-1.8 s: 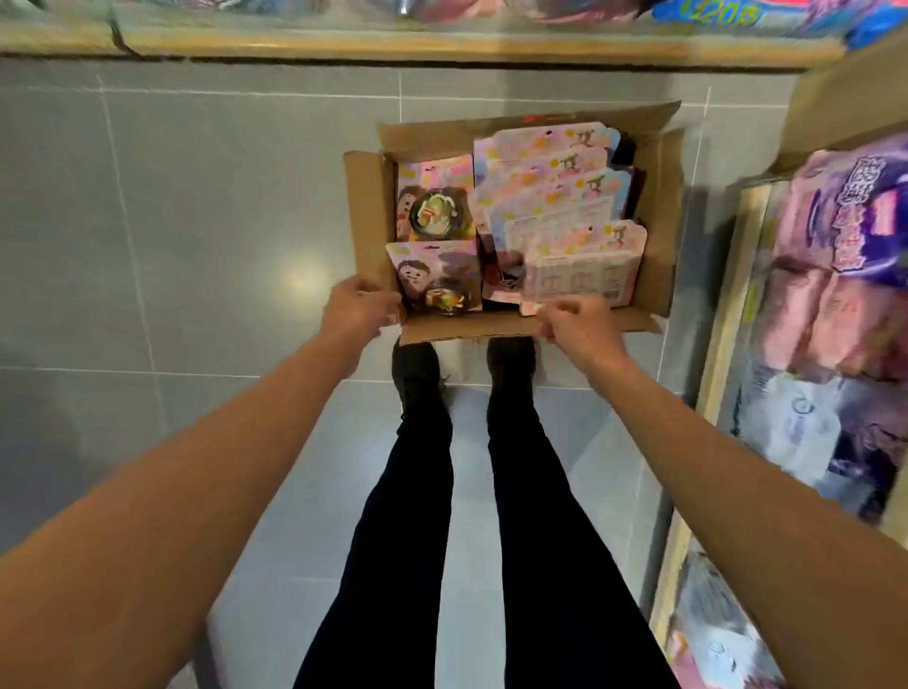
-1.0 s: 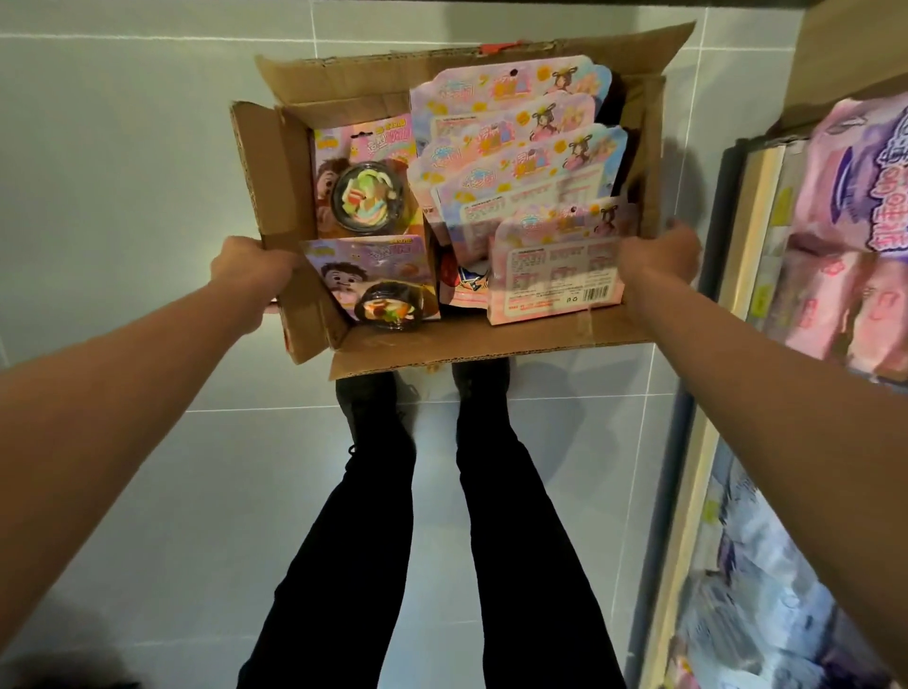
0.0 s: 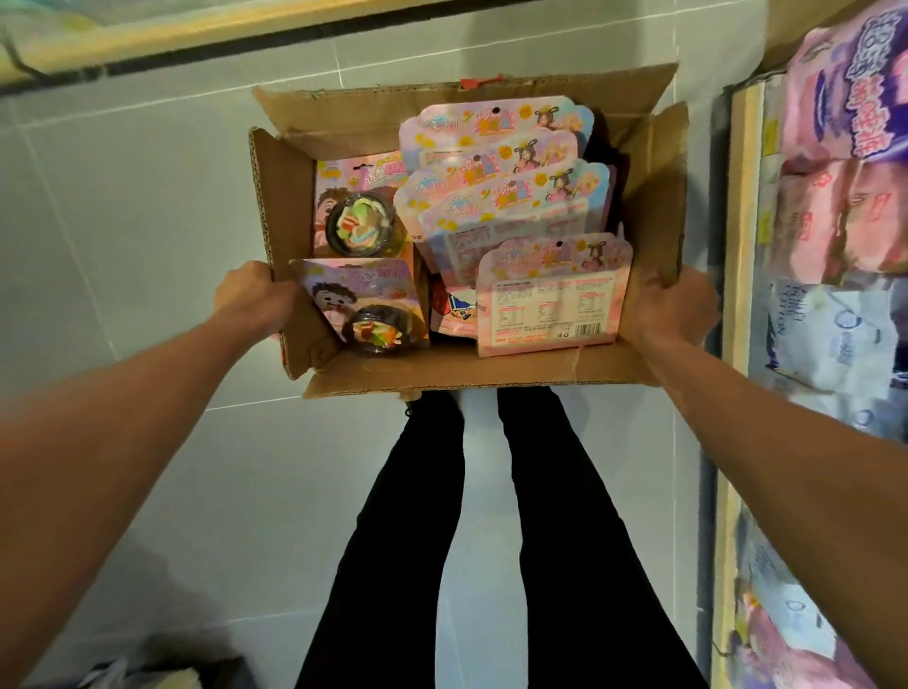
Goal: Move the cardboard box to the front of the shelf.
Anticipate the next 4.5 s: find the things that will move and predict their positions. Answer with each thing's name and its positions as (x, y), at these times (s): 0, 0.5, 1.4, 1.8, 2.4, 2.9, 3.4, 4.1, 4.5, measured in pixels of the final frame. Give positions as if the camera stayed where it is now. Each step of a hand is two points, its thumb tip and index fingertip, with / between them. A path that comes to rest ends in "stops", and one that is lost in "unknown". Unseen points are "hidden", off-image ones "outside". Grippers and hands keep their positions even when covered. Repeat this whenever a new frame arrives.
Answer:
open cardboard box: (468, 234) (461, 364) outside outside outside outside outside outside outside
left hand: (301, 276)/(286, 294) (266, 407)/(246, 418) outside outside outside outside outside outside outside
right hand: (662, 271)/(663, 279) (687, 412)/(684, 415) outside outside outside outside outside outside outside

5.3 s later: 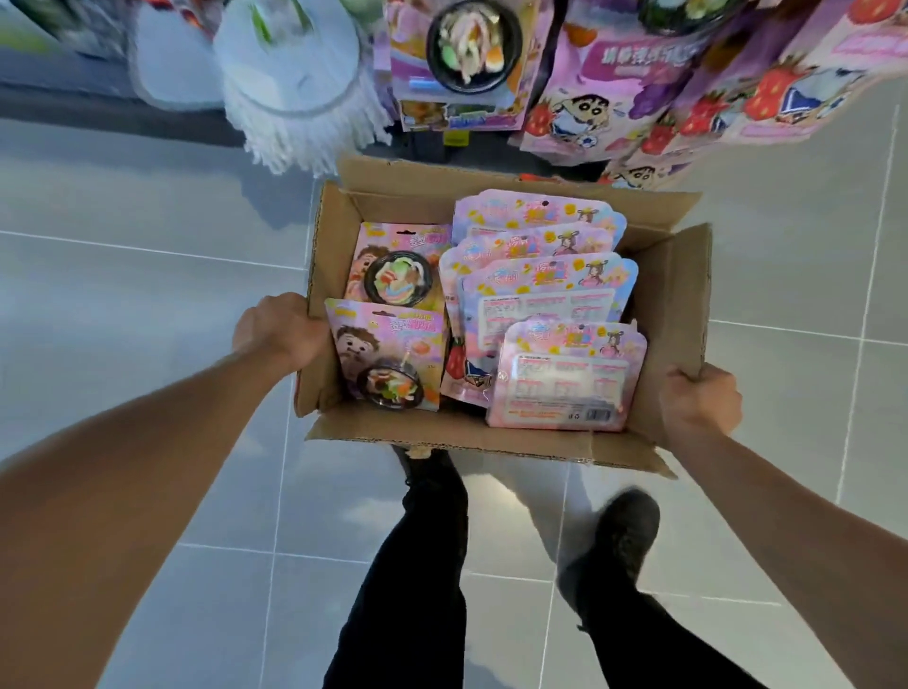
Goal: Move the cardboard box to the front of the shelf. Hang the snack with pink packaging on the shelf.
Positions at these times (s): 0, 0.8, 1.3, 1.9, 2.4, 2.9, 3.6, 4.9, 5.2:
open cardboard box: (497, 313) (409, 292) (462, 267) hidden hidden hidden hidden hidden hidden
pink fries-design candy box: (565, 375) (565, 375) (565, 375) (538, 346) (562, 339) (627, 327) (816, 119) hidden hidden
left hand: (321, 305)/(302, 317) (315, 290)/(304, 309) (341, 281)/(316, 300) (512, 348)/(483, 321) (567, 326)/(545, 330) (556, 310)/(563, 301) outside unknown
right hand: (677, 372)/(678, 380) (625, 359)/(622, 359) (626, 336)/(624, 341) (551, 345)/(537, 337) (521, 367)/(566, 341) (688, 317)/(686, 329) unknown

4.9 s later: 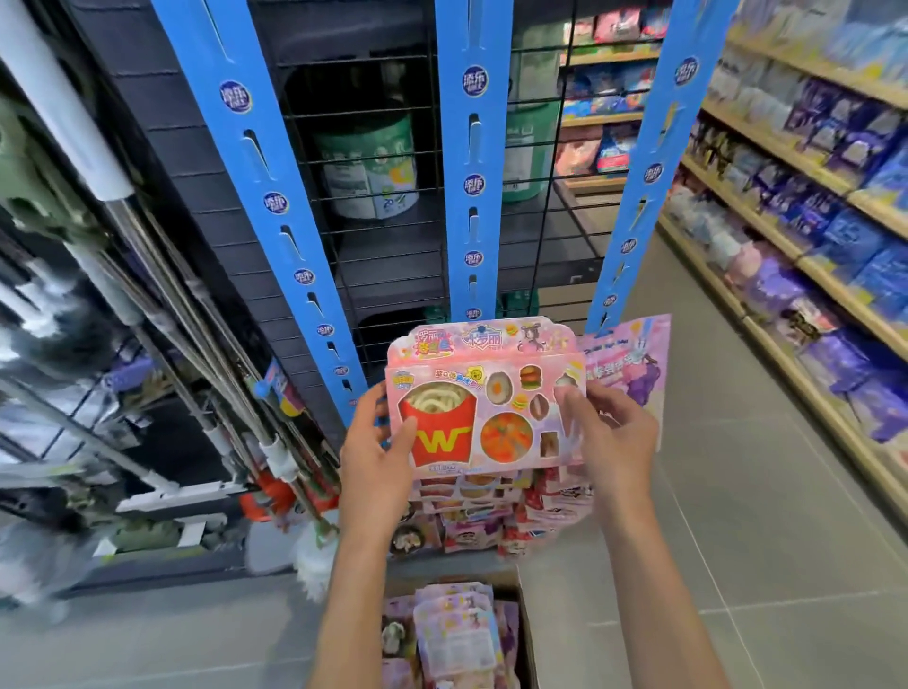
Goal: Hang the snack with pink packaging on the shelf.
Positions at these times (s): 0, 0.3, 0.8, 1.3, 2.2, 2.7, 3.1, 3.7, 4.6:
blue-purple fries-design candy box: (453, 590) (453, 590) (453, 590) (453, 590) (453, 590) (453, 590) (453, 590) (453, 590) (452, 615)
pink fries-design candy box: (453, 604) (453, 604) (453, 604) (453, 604) (453, 604) (453, 604) (453, 604) (453, 604) (462, 628)
blue-purple fries-design candy box: (458, 642) (458, 642) (458, 642) (458, 642) (458, 642) (458, 642) (457, 640) (463, 637) (479, 653)
left hand: (408, 409)/(397, 380) (397, 392)/(387, 368) (403, 408)/(395, 386) (409, 425)/(394, 396) (429, 605)/(427, 598) (422, 663)/(433, 660) (442, 656)/(424, 641) (444, 640)/(416, 607) (471, 653)/(436, 638)
right hand: (566, 384)/(571, 387) (552, 368)/(557, 373) (550, 382)/(554, 388) (543, 401)/(546, 398) (528, 623)/(519, 623) (506, 675)/(504, 677) (497, 663)/(496, 663) (479, 665)/(476, 662) outside/(480, 653)

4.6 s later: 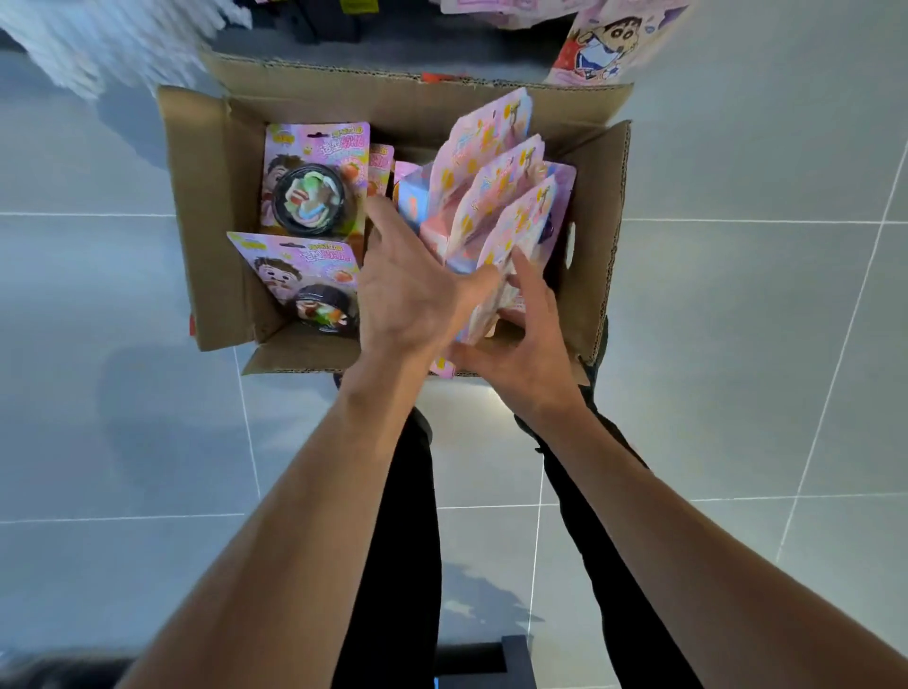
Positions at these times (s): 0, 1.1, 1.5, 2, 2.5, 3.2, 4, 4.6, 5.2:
blue-purple fries-design candy box: (461, 159) (503, 206) (504, 207) (514, 170) hidden hidden hidden hidden hidden
pink fries-design candy box: (485, 199) (497, 262) stops
blue-purple fries-design candy box: (508, 253) (493, 288) stops
left hand: (504, 257)/(411, 214) (414, 184)/(397, 165) (419, 225)/(424, 196) (393, 219)/(361, 171) unknown
right hand: (439, 347)/(511, 254) (539, 251)/(555, 261) (539, 262)/(542, 248) (591, 253)/(605, 223) unknown

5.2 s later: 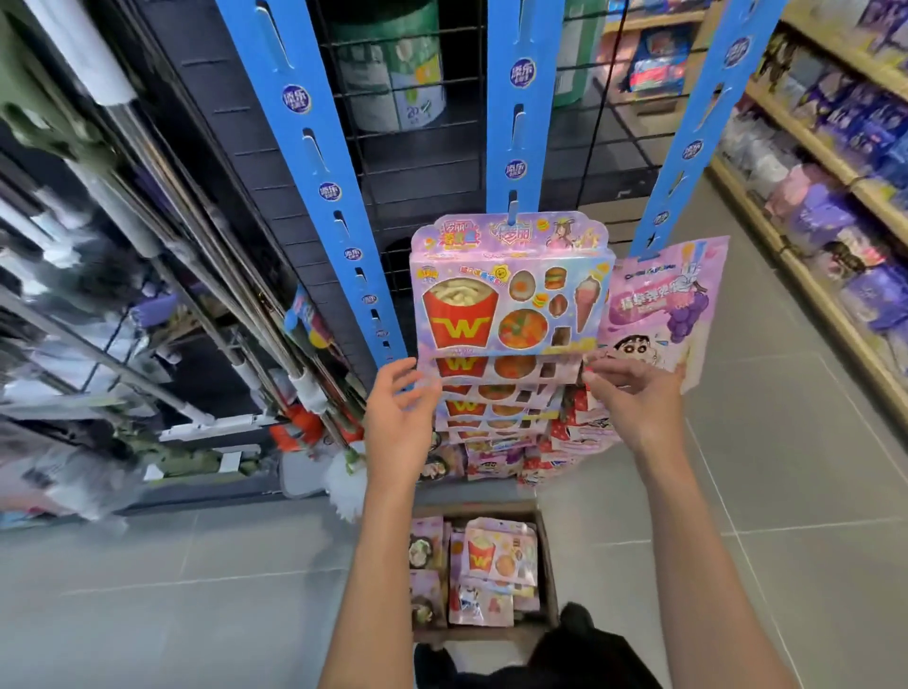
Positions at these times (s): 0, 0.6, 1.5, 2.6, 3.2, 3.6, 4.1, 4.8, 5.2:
pink fries-design candy box: (499, 553) (499, 553) (500, 554) (499, 537) (514, 459) (520, 350) (507, 236) (503, 248) (512, 236)
left hand: (436, 377)/(417, 360) (441, 543)/(444, 545) (474, 568)/(469, 562) (462, 579)/(447, 562) (452, 519)/(431, 514) (439, 403)/(414, 400) (427, 293)/(410, 262) (425, 296)/(402, 267) (426, 278)/(407, 240)
right hand: (580, 378)/(587, 370) (525, 578)/(518, 575) (516, 580)/(520, 580) (547, 568)/(536, 550) (586, 505)/(593, 473) (611, 397)/(625, 376) (625, 270)/(630, 246) (615, 271)/(617, 251) (625, 258)/(634, 241)

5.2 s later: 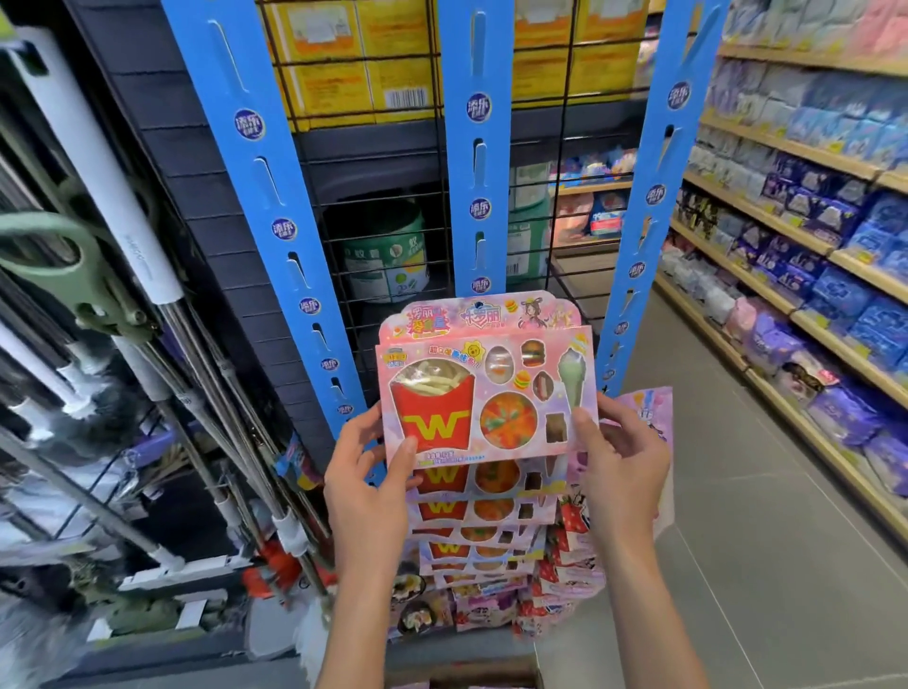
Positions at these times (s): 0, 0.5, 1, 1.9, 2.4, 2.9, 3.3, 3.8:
left hand: (408, 432)/(392, 403) (419, 444)/(400, 416) (409, 427)/(390, 394) (414, 468)/(384, 428) (420, 610)/(418, 598) outside outside outside
right hand: (579, 410)/(584, 396) (577, 427)/(584, 408) (582, 408)/(587, 391) (563, 444)/(577, 427) (541, 600)/(535, 594) outside outside outside

